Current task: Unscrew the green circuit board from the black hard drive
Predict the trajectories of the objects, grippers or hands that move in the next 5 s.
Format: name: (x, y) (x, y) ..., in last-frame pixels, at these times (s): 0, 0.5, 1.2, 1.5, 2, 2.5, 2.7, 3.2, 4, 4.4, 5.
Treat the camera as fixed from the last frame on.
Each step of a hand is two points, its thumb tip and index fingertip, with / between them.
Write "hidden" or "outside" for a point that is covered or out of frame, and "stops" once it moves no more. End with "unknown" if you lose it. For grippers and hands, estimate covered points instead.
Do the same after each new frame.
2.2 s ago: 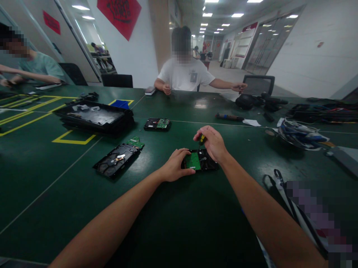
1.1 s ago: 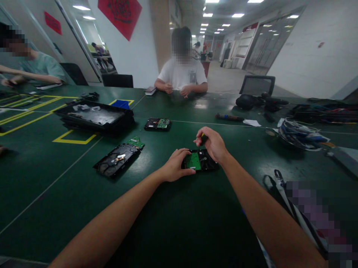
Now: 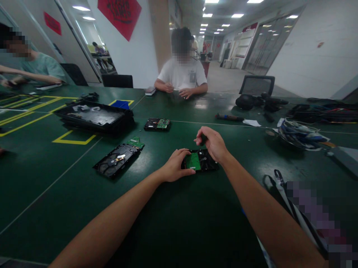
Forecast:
right hand: (203, 127)/(198, 136) (198, 133)/(197, 135) (201, 128)/(197, 136) (201, 129)/(197, 134) (200, 129)/(196, 134) (203, 127)/(198, 135) (205, 127)/(198, 134) (201, 130)/(201, 134) (201, 130)/(199, 135) (201, 128)/(199, 135) (202, 133)/(199, 137)

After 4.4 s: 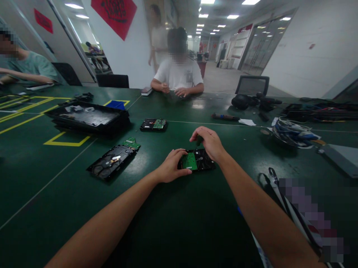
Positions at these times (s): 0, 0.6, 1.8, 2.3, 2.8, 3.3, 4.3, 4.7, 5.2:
small yellow and black screwdriver: (199, 141) (201, 143) (206, 141) stops
left hand: (192, 172)/(190, 154) (195, 171)/(195, 153) (198, 169)/(198, 152) stops
right hand: (197, 128)/(195, 135) (198, 133)/(195, 137) (206, 130)/(206, 131) (205, 129)/(206, 131) (207, 129)/(206, 130) (205, 130)/(202, 130) (205, 128)/(201, 128) stops

